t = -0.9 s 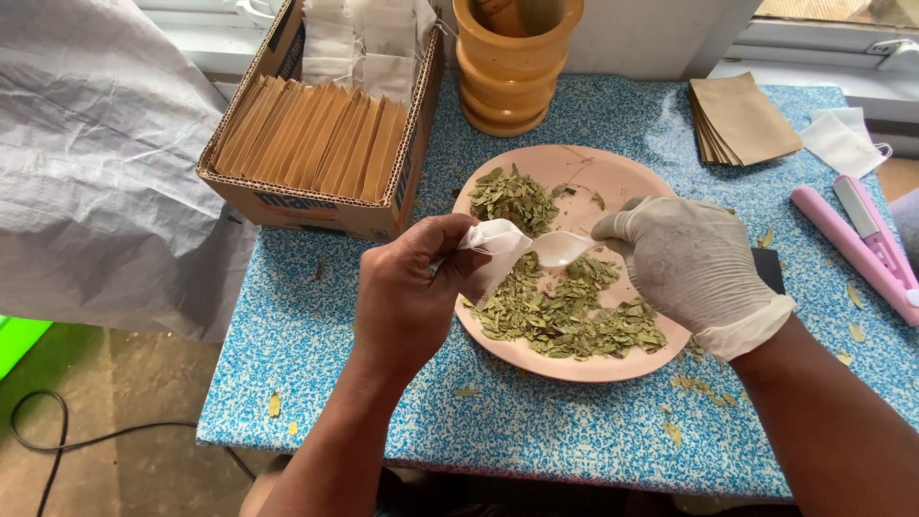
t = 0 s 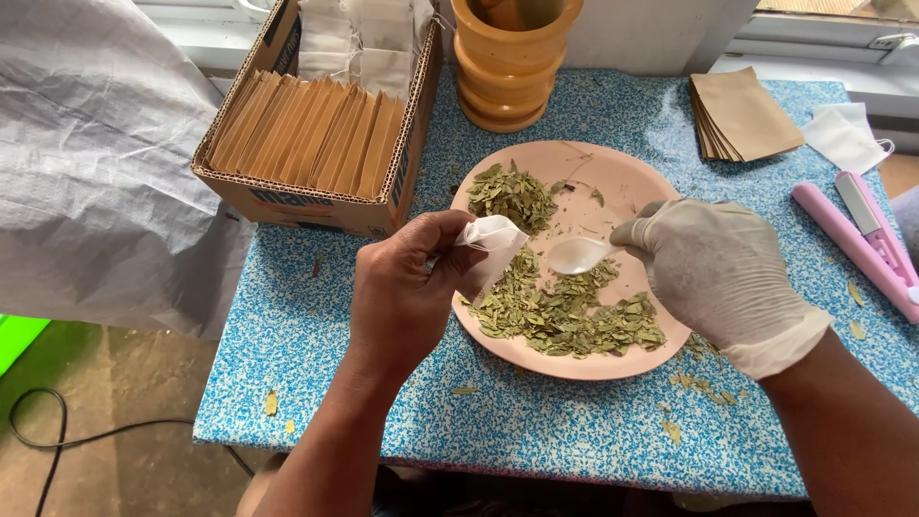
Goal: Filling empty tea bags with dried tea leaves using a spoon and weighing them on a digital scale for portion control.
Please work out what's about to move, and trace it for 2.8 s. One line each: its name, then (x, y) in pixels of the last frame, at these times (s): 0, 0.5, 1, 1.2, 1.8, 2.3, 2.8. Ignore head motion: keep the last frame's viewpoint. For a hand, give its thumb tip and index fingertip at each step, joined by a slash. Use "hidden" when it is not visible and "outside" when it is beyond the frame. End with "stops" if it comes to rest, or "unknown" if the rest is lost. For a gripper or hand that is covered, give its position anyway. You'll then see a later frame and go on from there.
white plastic spoon: (580, 254) (552, 275) (602, 231) (616, 223) (595, 228) (598, 245) (597, 245)
right hand: (637, 239)/(611, 232) (630, 261)/(579, 252) (673, 206)/(636, 205) (695, 205)/(650, 199) (637, 217)/(622, 207) (649, 234)/(632, 226) (653, 236)/(632, 226)

